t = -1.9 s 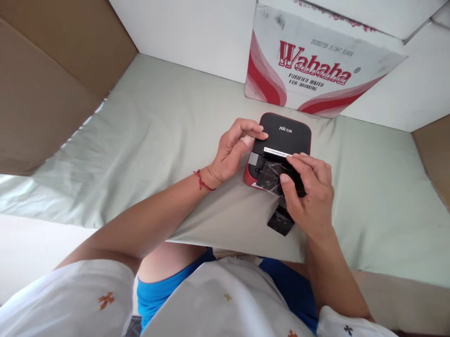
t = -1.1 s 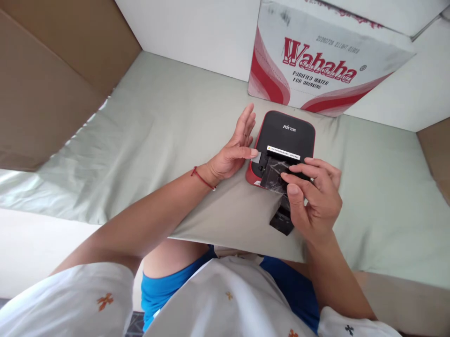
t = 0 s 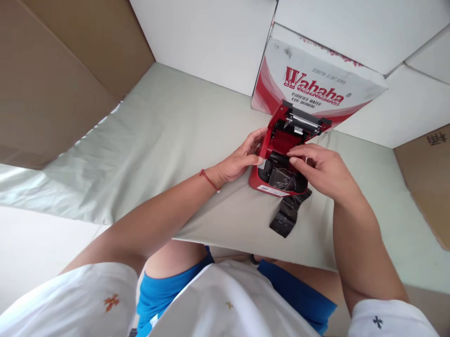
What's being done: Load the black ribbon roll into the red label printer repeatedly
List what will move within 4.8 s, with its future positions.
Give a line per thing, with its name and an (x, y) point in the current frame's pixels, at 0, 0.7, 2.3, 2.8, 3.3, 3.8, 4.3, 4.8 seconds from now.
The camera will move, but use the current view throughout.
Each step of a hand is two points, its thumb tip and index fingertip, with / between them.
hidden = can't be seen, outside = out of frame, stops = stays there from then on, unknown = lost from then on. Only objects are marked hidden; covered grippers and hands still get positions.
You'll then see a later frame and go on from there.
black ribbon roll: (282, 170) (280, 168) (299, 227) stops
black ribbon roll: (288, 213) (288, 213) (296, 225) (287, 179) (282, 181) (277, 184) (281, 178) (278, 179)
left hand: (262, 164)/(271, 130) (262, 155)/(271, 131) (264, 148)/(271, 133) (265, 145)/(272, 134) (266, 146)/(272, 133) (272, 159)/(268, 133) (284, 198)/(288, 151) (286, 198)/(290, 145)
right hand: (292, 159)/(284, 157) (287, 162)/(280, 158) (307, 209)/(302, 204) (287, 161)/(284, 159) unknown

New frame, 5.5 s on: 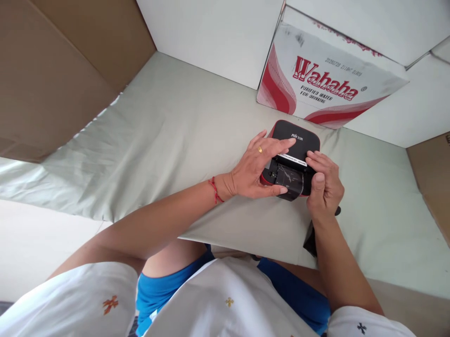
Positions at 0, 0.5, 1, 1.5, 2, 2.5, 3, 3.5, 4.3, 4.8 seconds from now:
black ribbon roll: (311, 240) (311, 240) (311, 240) (311, 240) (311, 240) (311, 240) (311, 240) (311, 240) (328, 248) (294, 168)
black ribbon roll: (290, 182) (289, 182) (287, 184) (287, 184) (287, 184) (289, 175) (326, 181) (291, 226) stops
left hand: (285, 198)/(296, 144) (280, 199)/(291, 147) (263, 160)/(266, 116) (263, 165)/(265, 111) (266, 165)/(272, 115) (269, 160)/(276, 118) (269, 155)/(277, 121) (267, 150)/(277, 125) (268, 144)/(277, 126) (258, 144)/(265, 133)
right hand: (316, 174)/(300, 161) (316, 174)/(299, 162) (306, 198)/(287, 180) (304, 193)/(290, 182) (315, 172)/(298, 182) (289, 160)/(286, 157) (340, 168)/(343, 159) (329, 194)/(326, 190) (338, 232)/(332, 222) (293, 157)/(288, 153)

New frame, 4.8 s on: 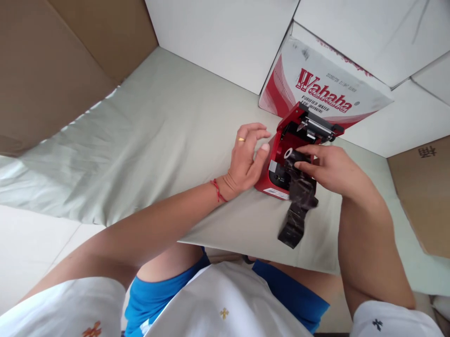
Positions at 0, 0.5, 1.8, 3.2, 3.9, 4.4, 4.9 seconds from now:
black ribbon roll: (300, 173) (296, 179) (289, 176) (291, 179) stops
left hand: (265, 149)/(271, 138) (281, 209)/(296, 199) (289, 206)/(292, 207) (272, 159)/(277, 145) (268, 168)/(273, 127) (272, 166)/(268, 121) (269, 167)/(270, 127)
right hand: (295, 163)/(289, 158) (287, 164)/(283, 166) (294, 182)/(291, 159) (285, 182)/(288, 162) (289, 182)/(290, 161) (298, 195)/(285, 188) (295, 161)/(288, 156)

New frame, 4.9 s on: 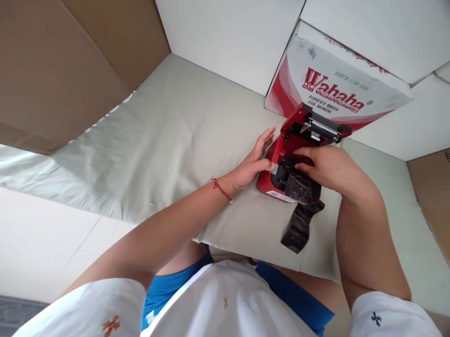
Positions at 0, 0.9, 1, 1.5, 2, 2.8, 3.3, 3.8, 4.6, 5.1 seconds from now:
black ribbon roll: (298, 180) (323, 216) (325, 219) (319, 226) stops
black ribbon roll: (300, 227) (300, 227) (300, 227) (307, 229) (301, 179) (301, 165) (298, 177) (298, 170) (294, 185) (292, 184)
left hand: (273, 168)/(275, 127) (274, 145)/(274, 143) (274, 145)/(273, 143) (274, 147)/(273, 144) (274, 147)/(272, 145) (272, 149)/(272, 146) (272, 149)/(272, 147) (272, 150)/(273, 148) (283, 166)/(279, 146) (294, 205)/(299, 162)

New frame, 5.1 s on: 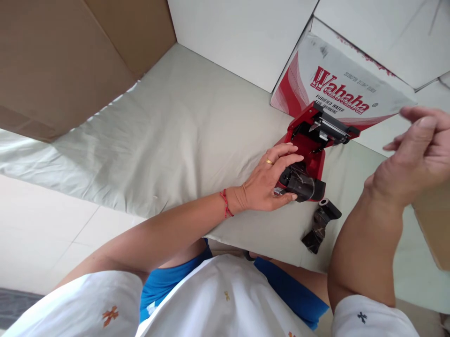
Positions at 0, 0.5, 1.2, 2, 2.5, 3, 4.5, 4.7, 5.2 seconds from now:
black ribbon roll: (321, 223) (321, 223) (321, 223) (321, 223) (321, 223) (321, 223) (321, 223) (319, 224) (326, 237)
black ribbon roll: (300, 182) (300, 183) (292, 224) stops
left hand: (299, 202)/(306, 160) (306, 204)/(308, 151) (292, 175)/(304, 141) (282, 170)/(285, 135) (275, 168)/(280, 126) (278, 169)/(285, 130) (281, 167)/(288, 136) stops
right hand: (356, 125)/(345, 122) (346, 143)/(321, 138) (325, 186)/(309, 164) (320, 206)/(301, 184) (307, 206)/(294, 195) (308, 203)/(293, 200) (325, 199)/(322, 192) (331, 205)/(329, 202) (337, 234)/(330, 222)

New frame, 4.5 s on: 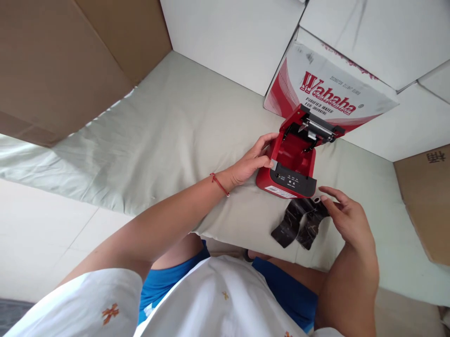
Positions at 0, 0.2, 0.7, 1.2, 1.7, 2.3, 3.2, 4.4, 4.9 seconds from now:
black ribbon roll: (312, 223) (313, 221) (318, 232) (297, 173) (296, 172) (290, 176) (292, 180) stops
left hand: (273, 166)/(280, 137) (273, 166)/(280, 137) (275, 165)/(281, 138) (275, 165)/(282, 138) (281, 188)/(287, 157) (296, 194)/(294, 197) (277, 171)/(289, 149) (273, 164)/(268, 124) (273, 166)/(278, 133)
right hand: (317, 196)/(315, 190) (324, 202)/(322, 200) (328, 228)/(322, 218) (301, 164)/(297, 157) (290, 165)/(284, 162) (347, 115)/(341, 108) (312, 174)/(301, 161) (305, 199)/(285, 193) (331, 180)/(305, 188)

